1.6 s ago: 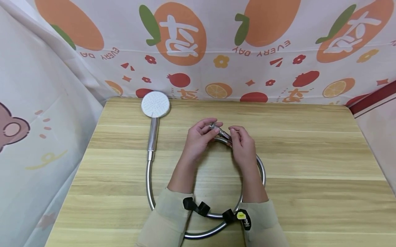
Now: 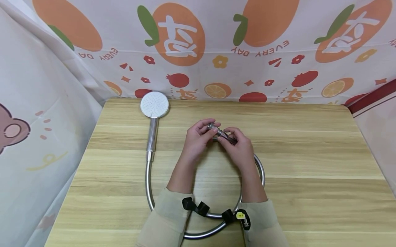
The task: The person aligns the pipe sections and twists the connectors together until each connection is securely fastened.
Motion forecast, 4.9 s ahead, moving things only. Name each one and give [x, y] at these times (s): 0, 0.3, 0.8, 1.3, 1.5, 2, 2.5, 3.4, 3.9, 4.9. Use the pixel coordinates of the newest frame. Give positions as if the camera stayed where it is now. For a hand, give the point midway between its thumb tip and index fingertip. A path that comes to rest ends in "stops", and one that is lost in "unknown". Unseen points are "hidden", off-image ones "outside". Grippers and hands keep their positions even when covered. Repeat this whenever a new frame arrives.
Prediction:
chrome pipe connector fitting: [222, 133] [222, 133] [222, 133] [224, 131] [225, 131] [225, 131] [224, 130] [224, 132] [225, 131] [252, 127]
right hand: [211, 135] [211, 134] [211, 133] [214, 131] [215, 130] [214, 131] [213, 132] [213, 134] [214, 132] [245, 130]

